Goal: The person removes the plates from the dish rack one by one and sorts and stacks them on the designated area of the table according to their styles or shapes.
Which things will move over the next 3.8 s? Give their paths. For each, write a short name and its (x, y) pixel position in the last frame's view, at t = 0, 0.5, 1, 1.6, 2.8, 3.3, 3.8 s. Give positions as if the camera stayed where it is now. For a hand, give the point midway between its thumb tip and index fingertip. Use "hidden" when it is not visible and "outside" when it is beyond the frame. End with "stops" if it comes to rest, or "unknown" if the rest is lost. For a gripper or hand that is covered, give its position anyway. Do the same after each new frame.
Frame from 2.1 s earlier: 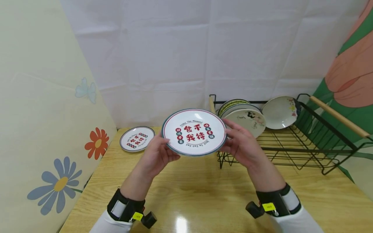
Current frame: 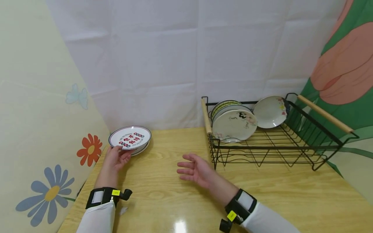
left hand: (125, 144) (126, 146) (124, 148) (124, 150) (118, 151) (111, 141) (143, 133)
right hand: (193, 155) (191, 159) (190, 160) (189, 161) (188, 160) (187, 147) (213, 106)

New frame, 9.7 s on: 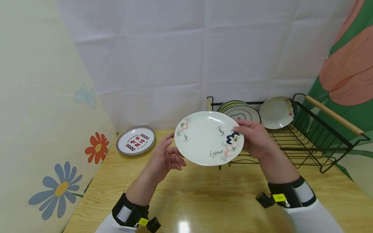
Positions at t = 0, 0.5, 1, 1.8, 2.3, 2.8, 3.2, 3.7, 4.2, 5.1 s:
white plate with flowers and script: (209, 138) (201, 147) (200, 148) (193, 138) (171, 125) (148, 124) (137, 131) (132, 137) stops
left hand: (183, 136) (183, 138) (183, 140) (176, 136) (160, 129) (140, 131) (130, 138) (125, 145) stops
right hand: (237, 124) (229, 131) (229, 133) (230, 131) (227, 129) (205, 135) (192, 142) (182, 149) (181, 152) (179, 153)

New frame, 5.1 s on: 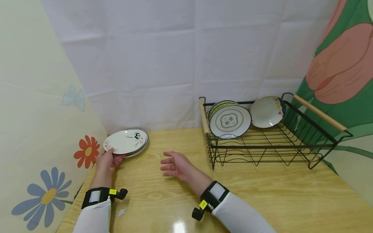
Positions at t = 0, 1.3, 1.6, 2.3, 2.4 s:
left hand: (116, 147) (118, 149) (111, 147) (138, 134) (143, 134)
right hand: (173, 154) (172, 156) (170, 153) (182, 120) (188, 113)

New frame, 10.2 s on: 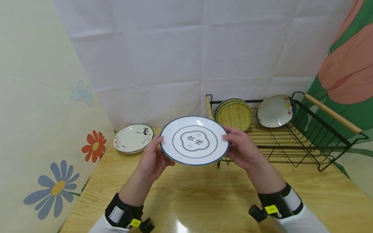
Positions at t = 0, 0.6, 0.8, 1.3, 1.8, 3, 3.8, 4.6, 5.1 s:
blue-rimmed white plate with black emblem: (195, 140) (193, 144) (193, 143) (184, 133) (157, 119) (131, 132) (131, 136) stops
left hand: (174, 134) (176, 136) (175, 135) (168, 131) (146, 124) (126, 137) (125, 140) (123, 144) (124, 144)
right hand: (226, 131) (224, 132) (224, 131) (224, 132) (216, 140) (191, 161) (184, 169) (183, 172) (183, 173)

